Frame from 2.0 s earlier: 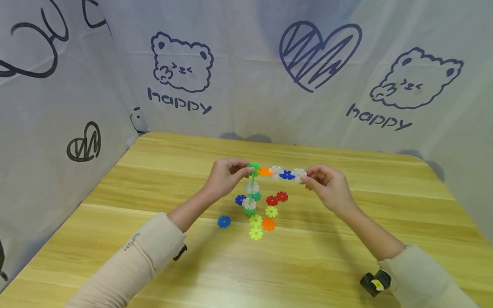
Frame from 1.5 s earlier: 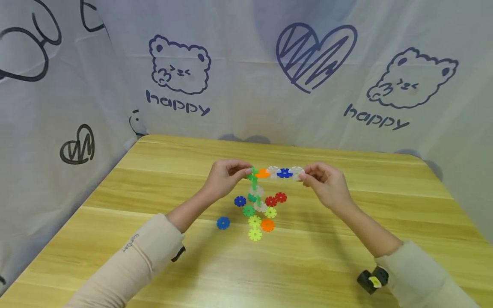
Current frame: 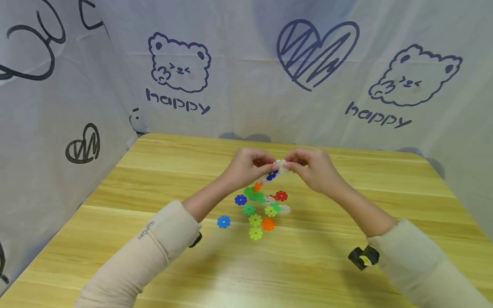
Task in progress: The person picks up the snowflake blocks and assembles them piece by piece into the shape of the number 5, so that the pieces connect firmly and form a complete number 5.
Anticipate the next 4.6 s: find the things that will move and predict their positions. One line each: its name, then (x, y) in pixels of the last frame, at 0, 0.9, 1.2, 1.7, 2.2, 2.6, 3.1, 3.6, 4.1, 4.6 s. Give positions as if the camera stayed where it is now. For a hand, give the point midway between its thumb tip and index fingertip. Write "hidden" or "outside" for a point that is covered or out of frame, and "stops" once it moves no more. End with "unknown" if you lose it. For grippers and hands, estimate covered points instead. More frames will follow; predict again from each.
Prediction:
multicolored snowflake block assembly: (258, 187) (252, 184) (247, 181) (244, 180) (243, 179) (245, 180) stops
left hand: (274, 166) (260, 163) (252, 160) (248, 157) stops
right hand: (281, 165) (286, 165) (285, 180) (274, 204) (268, 215) (266, 220) (266, 220) (268, 220) (268, 220) (272, 217)

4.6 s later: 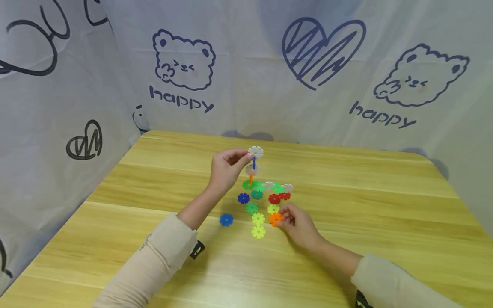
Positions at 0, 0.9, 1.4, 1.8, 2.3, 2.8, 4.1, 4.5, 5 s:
multicolored snowflake block assembly: (251, 178) (252, 182) (258, 183) (260, 183) (264, 184) (266, 187) (265, 187) (262, 183) (260, 179)
orange snowflake block: (276, 219) (285, 194) (289, 173) (289, 164) (286, 164) (287, 166) (283, 168) (279, 161) (276, 156)
left hand: (250, 155) (253, 158) (258, 160) (261, 161) (265, 163) (268, 164) (268, 164) (263, 160) (260, 155)
right hand: (275, 216) (285, 192) (288, 171) (288, 162) (286, 161) (286, 163) (284, 164) (291, 161) (286, 179)

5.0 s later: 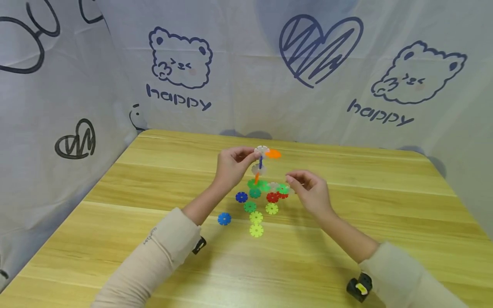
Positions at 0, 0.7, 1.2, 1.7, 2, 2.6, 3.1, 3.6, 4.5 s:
yellow-green snowflake block: (272, 209) (272, 209) (272, 209) (272, 208) (273, 207) (276, 208) (280, 208) (282, 200) (294, 168)
right hand: (283, 177) (272, 198) (271, 205) (269, 206) (270, 206) (274, 207) (279, 206) (282, 198) (293, 169)

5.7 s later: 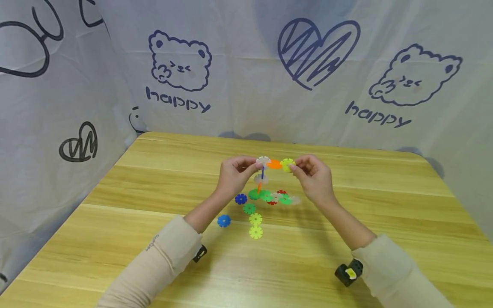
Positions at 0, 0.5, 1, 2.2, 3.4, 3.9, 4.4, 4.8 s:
multicolored snowflake block assembly: (260, 185) (263, 188) (262, 185) (261, 176) (258, 168) (255, 168) (253, 167) (248, 166)
left hand: (259, 163) (262, 165) (262, 164) (258, 163) (278, 167) (276, 165) stops
right hand: (288, 165) (288, 167) (288, 166) (289, 162) (285, 164) (283, 167) (282, 170) (279, 171)

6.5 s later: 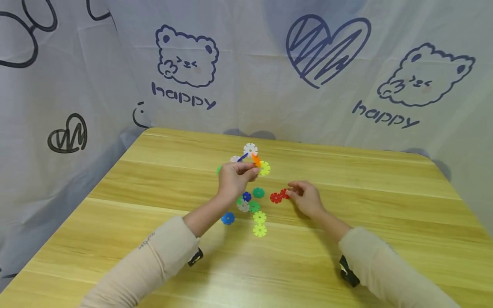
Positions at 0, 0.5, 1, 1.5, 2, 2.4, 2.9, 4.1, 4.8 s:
multicolored snowflake block assembly: (235, 161) (237, 162) (237, 160) (238, 159) (236, 159) (238, 159) (239, 159) (243, 159) (245, 160)
orange snowflake block: (257, 160) (258, 164) (259, 163) (261, 161) (259, 161) (260, 161) (262, 161) (266, 161) (268, 163)
yellow-green snowflake block: (264, 169) (265, 173) (267, 172) (268, 170) (266, 170) (268, 170) (269, 170) (273, 169) (275, 170)
red snowflake block: (285, 193) (286, 193) (287, 192) (291, 193) (296, 188) (298, 181) (299, 178) (289, 175) (287, 175)
left hand: (257, 167) (257, 171) (258, 170) (260, 168) (258, 168) (259, 169) (261, 168) (265, 168) (267, 168)
right hand: (285, 187) (284, 191) (284, 191) (288, 191) (294, 188) (295, 179) (296, 174) (287, 171) (284, 171)

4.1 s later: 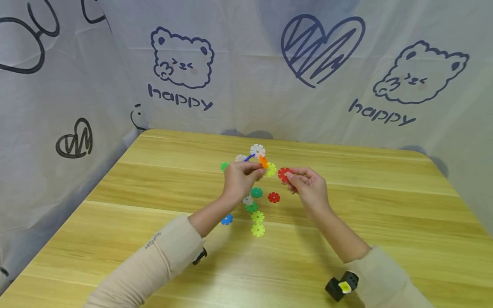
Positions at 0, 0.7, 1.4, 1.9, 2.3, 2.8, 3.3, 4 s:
multicolored snowflake block assembly: (240, 160) (242, 160) (242, 161) (234, 157) (229, 157) stops
orange snowflake block: (263, 162) (265, 163) (265, 163) (256, 157) (250, 158) stops
yellow-green snowflake block: (270, 169) (272, 171) (274, 169) (265, 163) (259, 164) stops
red snowflake block: (285, 175) (283, 175) (281, 176) (274, 168) (268, 167) stops
left hand: (262, 168) (264, 168) (266, 168) (258, 164) (252, 164) stops
right hand: (284, 171) (282, 170) (280, 172) (283, 165) (280, 174) (272, 192) (272, 195) (274, 195)

